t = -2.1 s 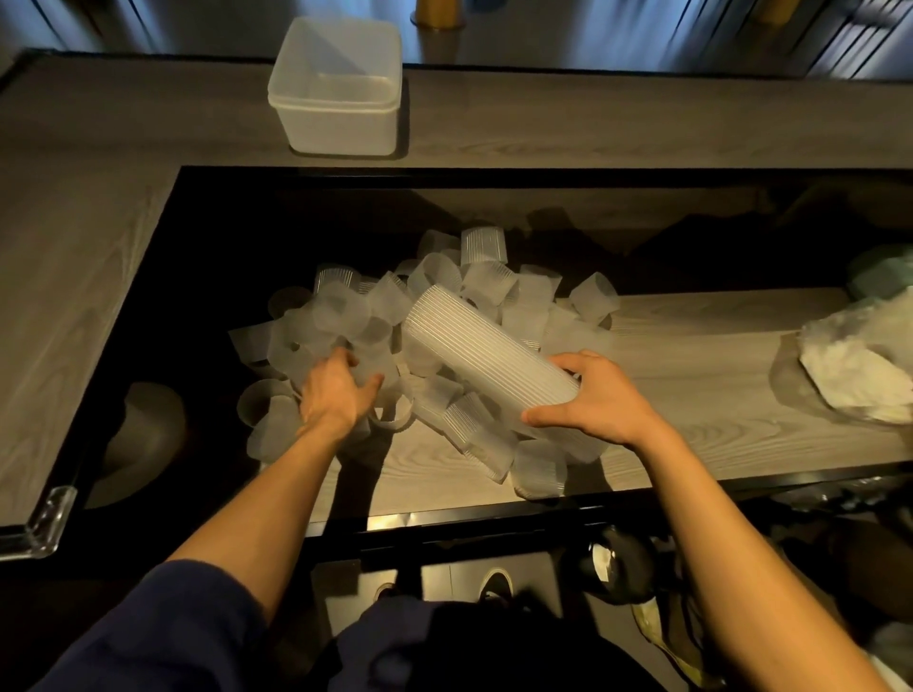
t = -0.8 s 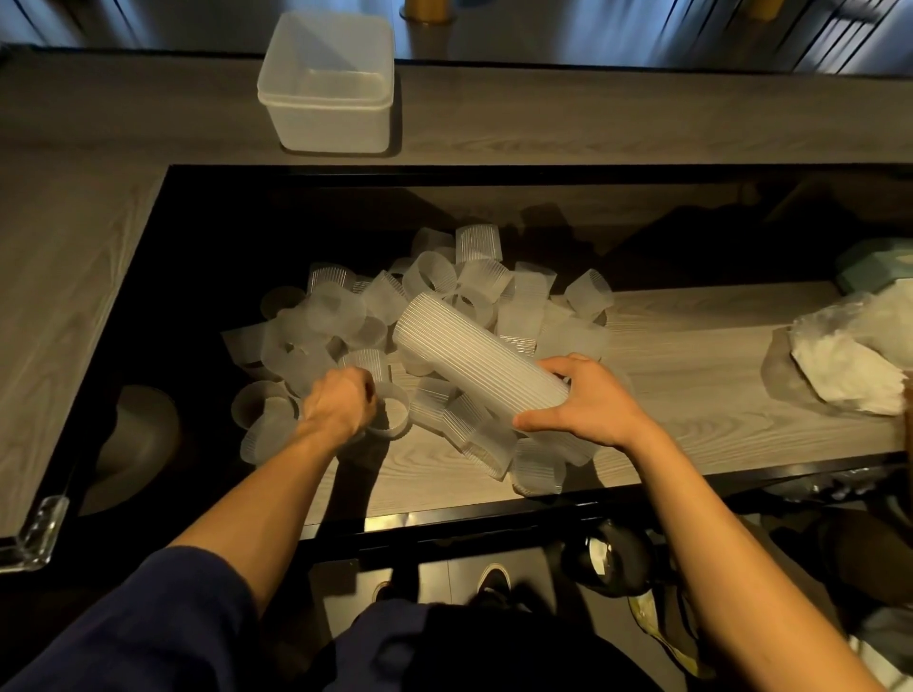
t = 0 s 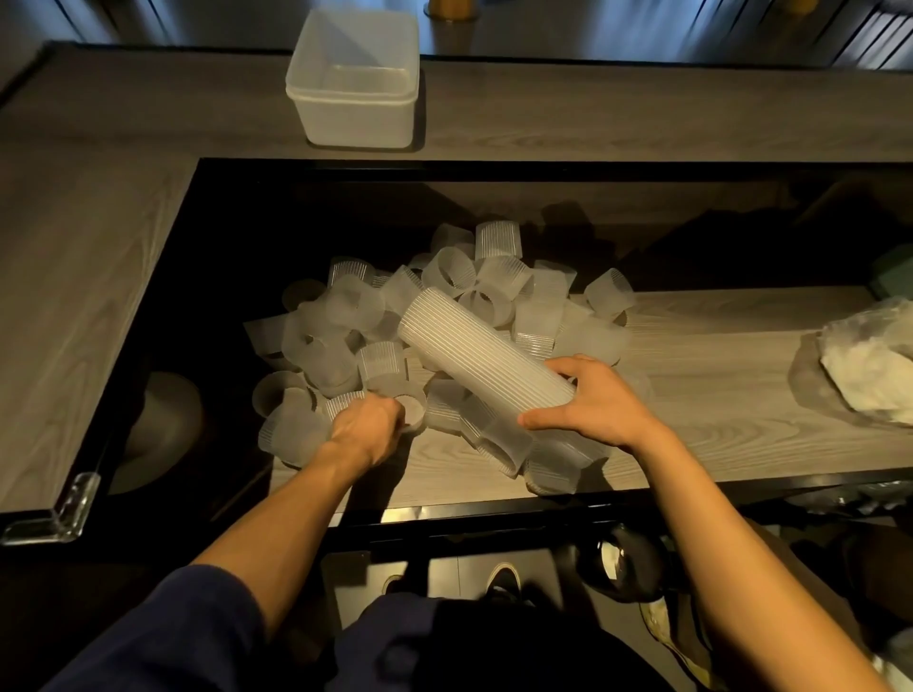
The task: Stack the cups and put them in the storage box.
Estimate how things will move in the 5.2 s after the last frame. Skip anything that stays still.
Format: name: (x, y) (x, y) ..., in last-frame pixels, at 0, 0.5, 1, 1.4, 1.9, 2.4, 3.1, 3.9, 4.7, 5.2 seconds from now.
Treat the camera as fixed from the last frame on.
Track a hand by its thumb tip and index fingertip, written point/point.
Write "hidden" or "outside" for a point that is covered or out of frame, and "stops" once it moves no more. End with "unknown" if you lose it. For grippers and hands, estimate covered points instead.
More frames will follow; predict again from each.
tall stack of ribbed plastic cups: (485, 357) (488, 357) (478, 367) (479, 369) (484, 359) (537, 364) (514, 355) (473, 373) (478, 370) (473, 362)
translucent ribbed plastic cup: (405, 410) (376, 342) (385, 317) (384, 319) hidden hidden hidden hidden hidden hidden
translucent ribbed plastic cup: (445, 404) (445, 404) (445, 404) (445, 404) (445, 404) (452, 404) (406, 349) (381, 341) (389, 356) (377, 310)
left hand: (396, 430)/(397, 425) (350, 338)/(360, 354) (356, 321)/(366, 340) (348, 320)/(359, 342) (384, 326)/(408, 331) (449, 427)/(450, 378) (413, 352)/(376, 311) (379, 318)/(389, 319) (383, 331)/(398, 336) (371, 318)/(354, 304)
right hand: (521, 421)/(528, 374) (524, 417)/(529, 370) (520, 418)/(522, 376) (522, 421)/(522, 376) (523, 416)/(527, 371) (567, 430)/(577, 390) (547, 420)/(557, 378) (522, 434)/(526, 379) (516, 427)/(519, 375) (517, 413)/(519, 360)

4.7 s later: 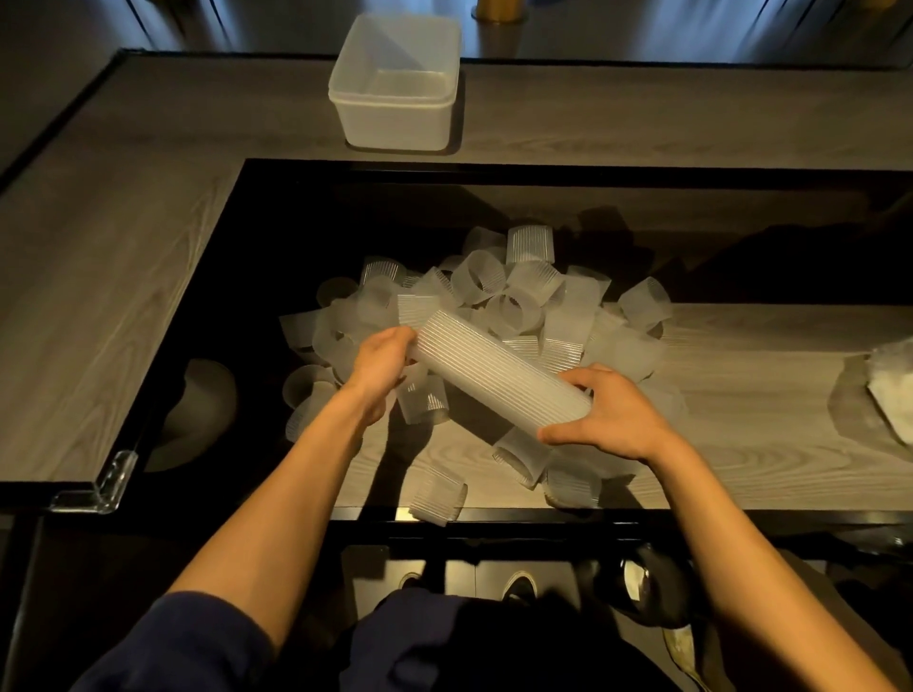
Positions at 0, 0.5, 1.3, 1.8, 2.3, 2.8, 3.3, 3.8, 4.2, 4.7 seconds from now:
tall stack of ribbed plastic cups: (504, 375) (499, 367) (513, 351) (527, 350) (537, 340) (509, 351) (482, 333) (452, 257) (408, 151) outside
translucent ribbed plastic cup: (414, 357) (404, 312) hidden hidden hidden hidden hidden hidden hidden hidden
translucent ribbed plastic cup: (437, 494) (437, 494) (437, 494) (481, 434) (434, 314) (412, 286) hidden hidden hidden hidden
left hand: (410, 331)/(425, 337) (399, 317)/(384, 303) (410, 339)/(431, 353) (457, 451)/(481, 404) (419, 328)/(407, 304) (400, 284)/(413, 273) (390, 244)/(404, 248) (445, 271)/(442, 250) (419, 141)/(409, 133) outside
right hand: (539, 436)/(545, 382) (541, 421)/(546, 367) (554, 412)/(560, 362) (565, 416)/(576, 363) (571, 413)/(583, 361) (552, 421)/(557, 362) (523, 408)/(531, 351) (484, 343)/(498, 297) (420, 232)/(444, 175) outside

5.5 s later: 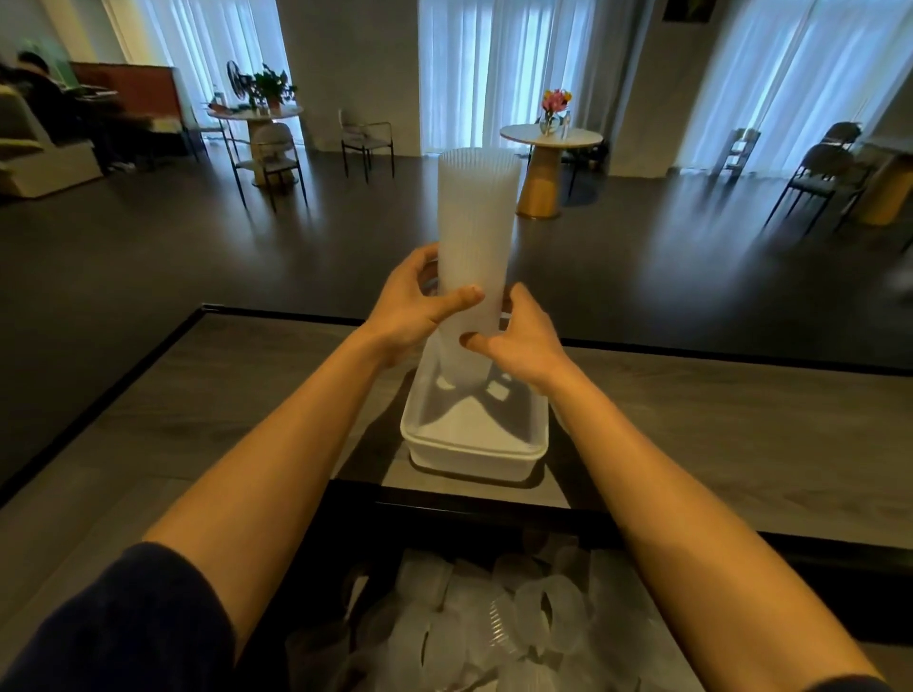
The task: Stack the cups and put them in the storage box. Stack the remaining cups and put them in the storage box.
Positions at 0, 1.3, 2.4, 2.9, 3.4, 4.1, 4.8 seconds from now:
tall stack of ribbed plastic cups: (472, 267) (471, 390) stops
left hand: (481, 291)/(452, 247) (528, 464)/(516, 439) outside outside outside outside outside
right hand: (463, 338)/(489, 299) (584, 479)/(585, 449) outside outside outside outside outside

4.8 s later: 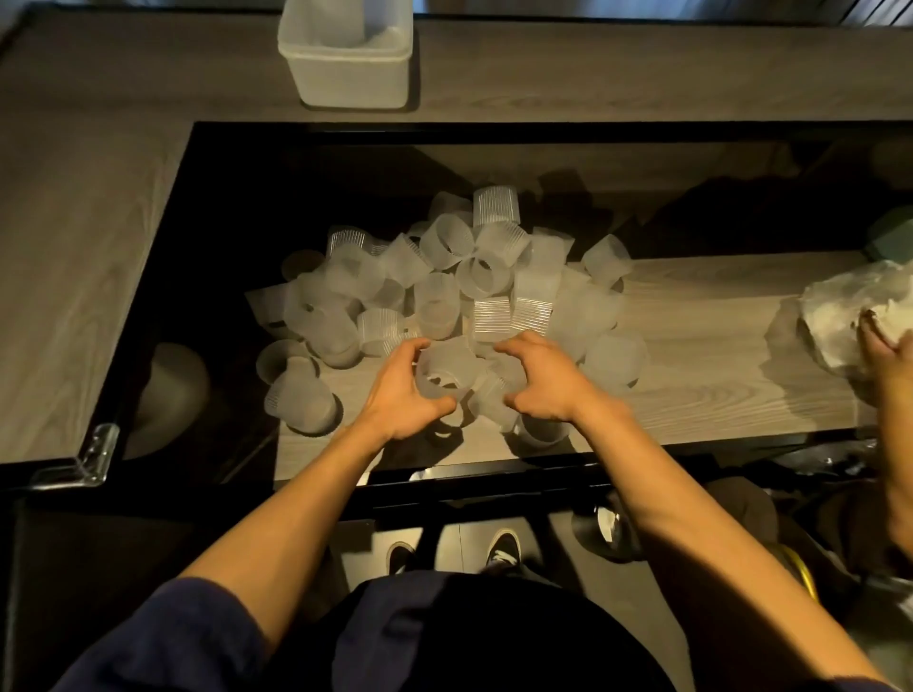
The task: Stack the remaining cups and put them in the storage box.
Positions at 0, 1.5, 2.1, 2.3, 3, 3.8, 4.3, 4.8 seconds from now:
translucent ribbed plastic cup: (445, 371) (417, 410) (435, 417) (440, 417) (480, 415) (466, 411) (461, 406) (455, 405)
translucent ribbed plastic cup: (495, 388) (449, 378) (432, 405) hidden hidden hidden hidden hidden
translucent ribbed plastic cup: (541, 428) (541, 428) (541, 428) (541, 428) (541, 428) (516, 410) (506, 408) (494, 377)
left hand: (458, 402)/(432, 345) (422, 438)/(401, 391) (437, 443)/(421, 394) (438, 443)/(424, 394) (474, 443)/(470, 394) (470, 437)/(458, 391) (462, 432)/(451, 386) (460, 428)/(446, 383)
right hand: (503, 402)/(494, 343) (453, 401)/(465, 357) (439, 440)/(442, 374) (467, 460)/(450, 375) (520, 431)/(569, 412) (506, 405)/(543, 371) (529, 389)/(532, 363) (519, 378)/(519, 352)

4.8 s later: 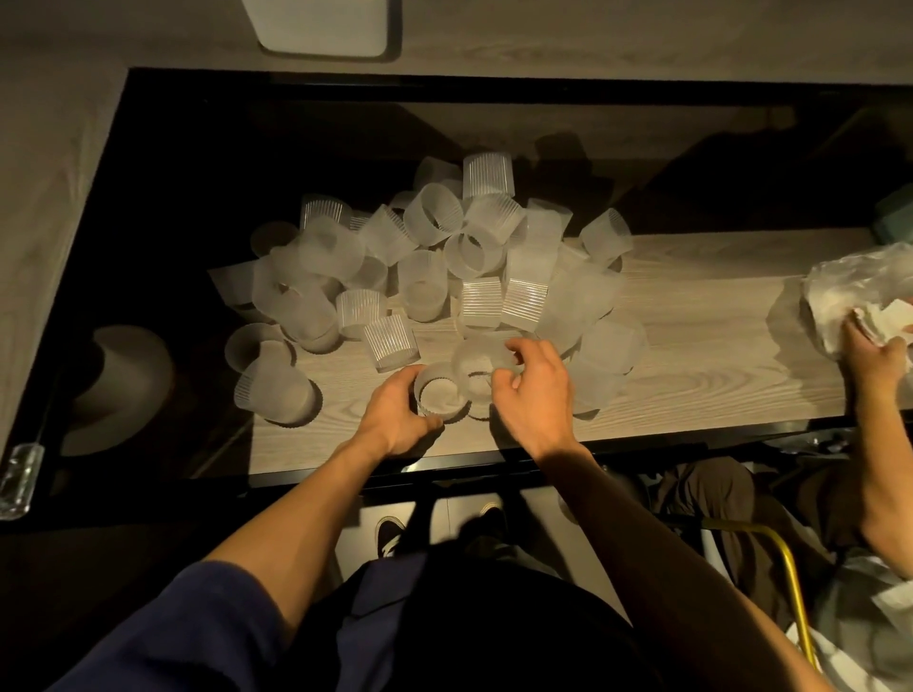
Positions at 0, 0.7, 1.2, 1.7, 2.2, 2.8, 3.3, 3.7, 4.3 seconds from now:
translucent ribbed plastic cup: (482, 368) (448, 389) hidden hidden hidden hidden hidden hidden hidden
translucent ribbed plastic cup: (503, 355) (503, 355) (503, 357) (491, 385) (439, 376) (424, 383) hidden hidden hidden
left hand: (446, 421)/(431, 372) (442, 429)/(435, 376) (437, 426)/(426, 374) (436, 423)/(423, 371) (437, 421)/(424, 375) (432, 423)/(413, 382) (432, 432)/(410, 379) (365, 362)/(340, 353) (293, 371)/(221, 373)
right hand: (509, 370)/(509, 341) (477, 380)/(472, 353) (499, 392)/(489, 341) (492, 398)/(507, 364) (438, 400)/(451, 343) (425, 404)/(432, 357) (437, 431)/(447, 359) (433, 415)/(445, 370) (431, 414)/(439, 369)

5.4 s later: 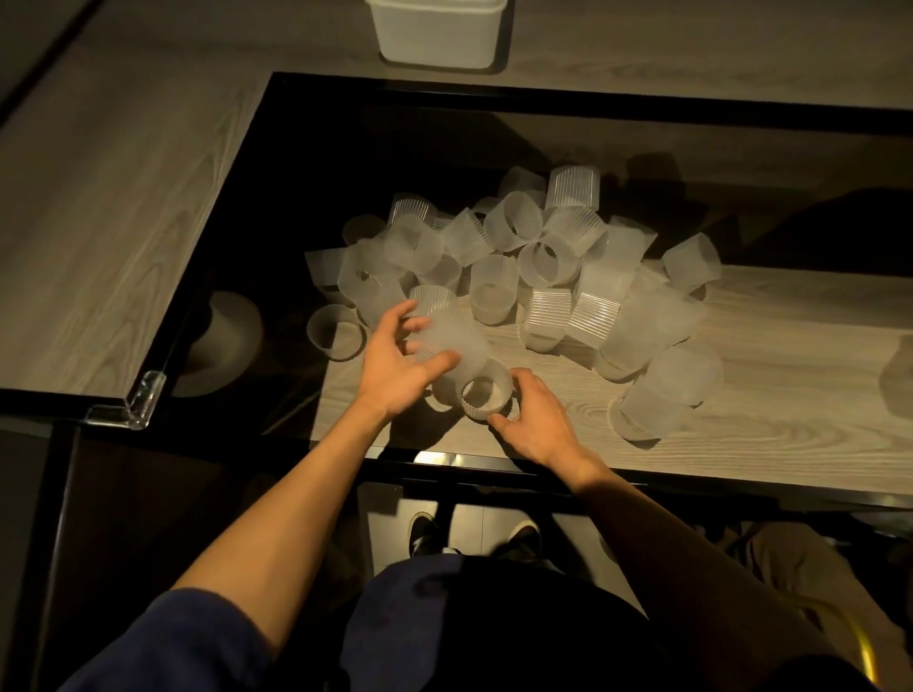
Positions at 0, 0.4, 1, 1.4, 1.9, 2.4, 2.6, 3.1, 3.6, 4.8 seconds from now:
translucent ribbed plastic cup: (485, 391) (477, 381) (517, 381) (543, 384) (547, 383) (545, 382) (549, 379) (552, 388) stops
translucent ribbed plastic cup: (451, 344) (476, 374) hidden hidden hidden hidden hidden hidden hidden hidden
translucent ribbed plastic cup: (686, 372) (686, 372) (686, 372) (688, 368) (705, 343) (551, 370) (548, 374) hidden hidden hidden
left hand: (452, 358)/(413, 306) (488, 403)/(464, 338) (528, 412)/(511, 345) (549, 415)/(541, 346) (551, 414)/(545, 344) (549, 416)/(537, 357) (554, 414)/(537, 357) (556, 421)/(543, 362) stops
right hand: (487, 416)/(503, 375) (500, 415)/(517, 381) (596, 357)/(590, 350) (657, 357)/(747, 346) (674, 341)/(751, 331) (541, 393)/(574, 347) (541, 402)/(575, 347) (643, 387)/(690, 374) (629, 399)/(701, 388) (621, 417)/(665, 399)

